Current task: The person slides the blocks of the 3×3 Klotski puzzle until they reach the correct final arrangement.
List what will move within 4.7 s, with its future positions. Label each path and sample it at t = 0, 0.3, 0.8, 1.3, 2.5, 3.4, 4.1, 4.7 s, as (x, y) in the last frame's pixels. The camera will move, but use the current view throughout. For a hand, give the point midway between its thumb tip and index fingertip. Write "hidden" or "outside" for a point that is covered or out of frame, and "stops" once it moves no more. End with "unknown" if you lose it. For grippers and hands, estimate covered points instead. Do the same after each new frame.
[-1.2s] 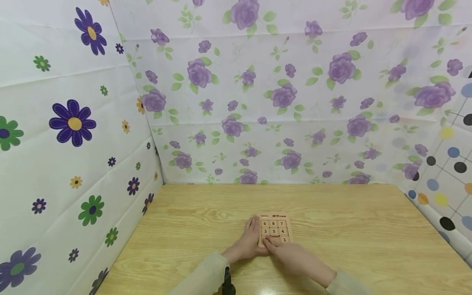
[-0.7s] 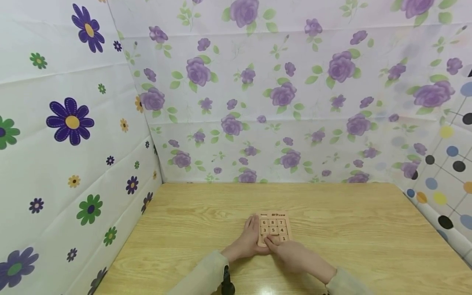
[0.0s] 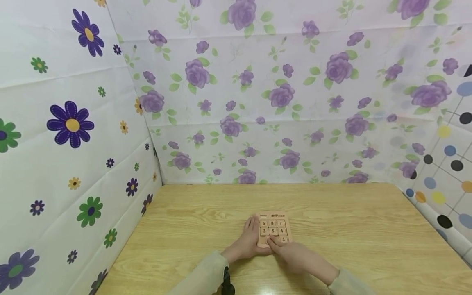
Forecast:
right hand: (274, 247) (276, 247) (277, 247) (277, 245) (266, 239) (266, 240) stops

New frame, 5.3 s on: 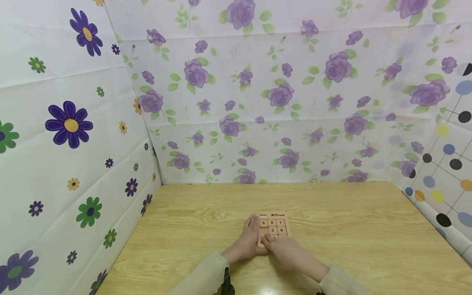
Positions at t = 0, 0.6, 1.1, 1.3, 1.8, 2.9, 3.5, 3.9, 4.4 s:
right hand: (266, 244) (264, 246) (266, 243) (262, 235) (260, 229) (261, 233) stops

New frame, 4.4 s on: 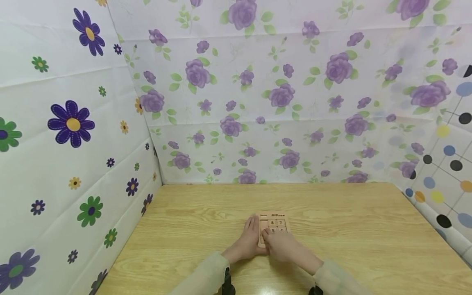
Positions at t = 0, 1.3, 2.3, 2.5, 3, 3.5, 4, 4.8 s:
right hand: (261, 236) (269, 230) (263, 233) (261, 231) (260, 229) (265, 229) (271, 227) (275, 228)

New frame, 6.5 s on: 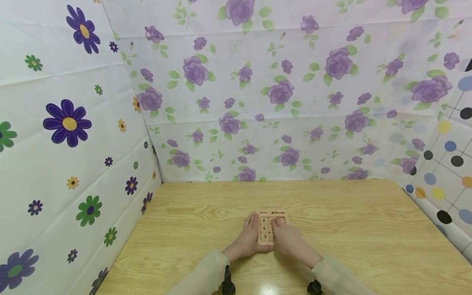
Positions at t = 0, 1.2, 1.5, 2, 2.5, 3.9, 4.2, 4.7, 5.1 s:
right hand: (270, 226) (280, 233) (278, 234) (278, 234) (278, 232) (277, 228) (277, 234) (279, 239) (278, 239)

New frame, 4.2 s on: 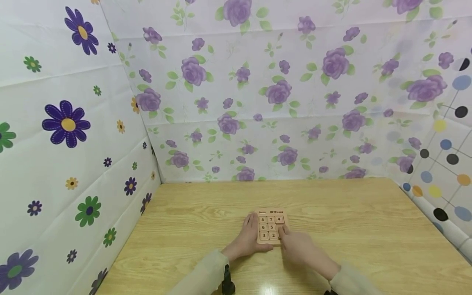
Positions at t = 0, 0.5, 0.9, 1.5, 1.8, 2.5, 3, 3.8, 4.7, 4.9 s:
right hand: (276, 233) (278, 238) (277, 238) (275, 233) (275, 232) (271, 235) (271, 243) (277, 242) (275, 239) (269, 238)

